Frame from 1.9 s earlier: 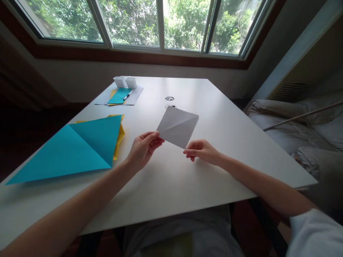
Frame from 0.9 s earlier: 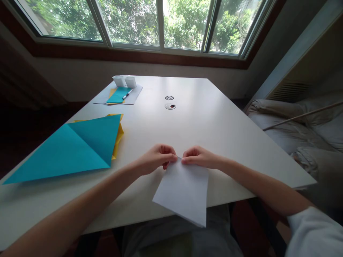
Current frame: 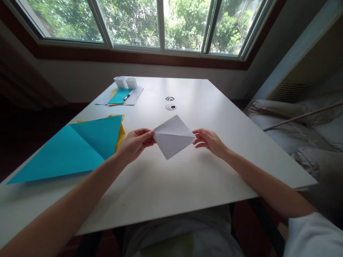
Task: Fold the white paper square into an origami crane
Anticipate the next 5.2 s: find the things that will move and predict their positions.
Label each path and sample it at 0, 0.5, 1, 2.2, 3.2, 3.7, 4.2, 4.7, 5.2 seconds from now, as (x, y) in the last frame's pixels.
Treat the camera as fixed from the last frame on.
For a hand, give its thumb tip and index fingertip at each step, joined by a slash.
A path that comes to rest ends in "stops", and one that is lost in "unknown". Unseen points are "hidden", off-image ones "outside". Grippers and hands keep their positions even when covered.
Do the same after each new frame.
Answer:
white paper square: (174, 136) (175, 136) (176, 136) (176, 145) (179, 144) (174, 158) (176, 164) (180, 165) (177, 150)
left hand: (156, 132)/(154, 134) (161, 135)/(158, 135) (161, 136)/(159, 133) (163, 144)/(165, 136) (172, 168)/(171, 153) (156, 141)/(162, 140) (167, 154)/(173, 154) (170, 159)/(176, 151) (166, 152)/(167, 144)
right hand: (199, 130)/(194, 134) (197, 133)/(192, 141) (195, 135)/(192, 139) (201, 130)/(200, 130) (198, 131)/(197, 133) (190, 165)/(180, 153) (189, 165)/(180, 157) (190, 157)/(181, 155) (194, 150)/(189, 146)

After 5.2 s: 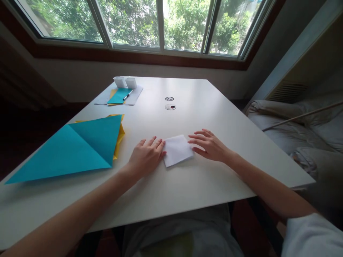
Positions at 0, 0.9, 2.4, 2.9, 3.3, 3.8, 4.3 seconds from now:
left hand: (166, 152)/(167, 144) (164, 155)/(169, 157) (163, 152)/(167, 152) (166, 156)/(171, 156) (165, 153)/(169, 155) (169, 157)/(174, 157) (171, 158)/(177, 159)
right hand: (194, 150)/(189, 146) (191, 163)/(186, 159) (192, 154)/(186, 151) (191, 158)/(184, 154) (191, 156)/(188, 154) (189, 154)/(186, 151) (187, 157)/(186, 153)

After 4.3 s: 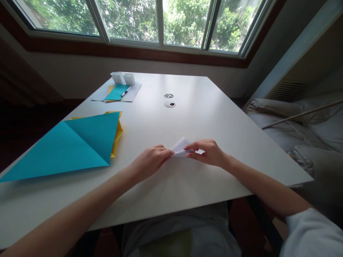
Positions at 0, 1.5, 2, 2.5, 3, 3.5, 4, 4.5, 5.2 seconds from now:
left hand: (170, 156)/(176, 157) (183, 179)/(184, 162) (185, 180)/(185, 164) stops
right hand: (188, 155)/(186, 151) (184, 143)/(186, 144) (184, 142)/(185, 142) (183, 141)/(183, 143) (184, 141)/(184, 142) (184, 141)/(184, 140) (193, 154)/(185, 152) (195, 164)/(185, 158) (209, 167)/(201, 159)

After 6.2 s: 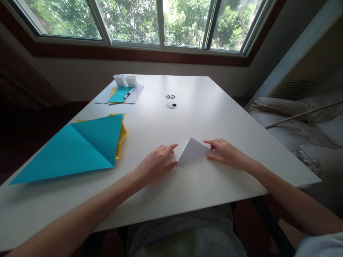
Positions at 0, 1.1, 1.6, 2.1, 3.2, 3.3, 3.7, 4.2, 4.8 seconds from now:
white paper square: (192, 150) (178, 142) (175, 136) (178, 137) (167, 126) (167, 126) (166, 133) (170, 138) (178, 135)
left hand: (175, 160)/(178, 147) (169, 149)/(171, 149) (163, 138)/(162, 137) (165, 138)/(162, 132) (146, 128)/(134, 122) (147, 129)/(136, 122) (171, 140)/(170, 131) (170, 149)/(170, 135) (157, 149)/(164, 136)
right hand: (208, 156)/(203, 145) (193, 141)/(193, 138) (194, 142)/(189, 143) (193, 138)/(190, 132) (194, 132)/(191, 133) (194, 132)/(192, 134) (190, 146)/(191, 147) (185, 158)/(192, 157) (202, 131)/(204, 117)

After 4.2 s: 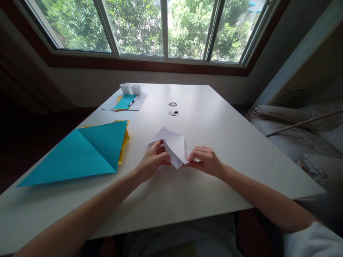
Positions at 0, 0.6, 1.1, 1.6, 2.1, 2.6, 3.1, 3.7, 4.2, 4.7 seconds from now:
white paper square: (171, 145) (179, 142) (179, 139) (175, 144) (175, 151) (176, 156) stops
left hand: (172, 156)/(172, 142) (159, 156)/(166, 143) (156, 150)/(159, 146) (147, 130)/(152, 128) (157, 146)/(157, 141) (180, 156)/(178, 139) (165, 158)/(165, 141) (164, 155)/(168, 148) (171, 161)/(173, 150) (167, 152)/(165, 141)
right hand: (186, 165)/(192, 164) (202, 139)/(204, 126) (202, 137)/(203, 137) (208, 133)/(205, 133) (199, 145)/(196, 144) (183, 153)/(179, 138) (188, 157)/(185, 141) (191, 159)/(189, 143) (188, 155)/(183, 148) (191, 150)/(188, 141)

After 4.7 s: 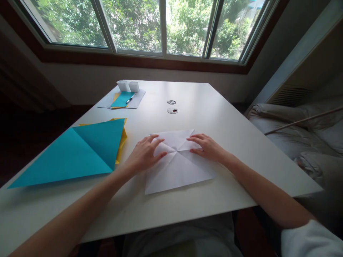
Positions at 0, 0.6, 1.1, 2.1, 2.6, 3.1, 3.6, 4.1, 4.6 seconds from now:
white paper square: (177, 157) (186, 152) (174, 139) (179, 147) (177, 139) (178, 140) (181, 153) (180, 162) (180, 156)
left hand: (166, 151)/(163, 140) (161, 141)/(160, 134) (161, 139)/(159, 129) (155, 148)/(162, 150) (156, 149)/(157, 148) (158, 149)/(156, 133) (166, 159)/(168, 149) (165, 152)/(166, 150) (162, 145)/(162, 142)
right hand: (191, 149)/(187, 140) (196, 141)/(197, 138) (198, 134)/(195, 141) (201, 146)/(194, 143) (200, 144)/(198, 145) (198, 143)/(198, 135) (196, 144)/(200, 146) (195, 155)/(191, 144) (197, 140)/(194, 138)

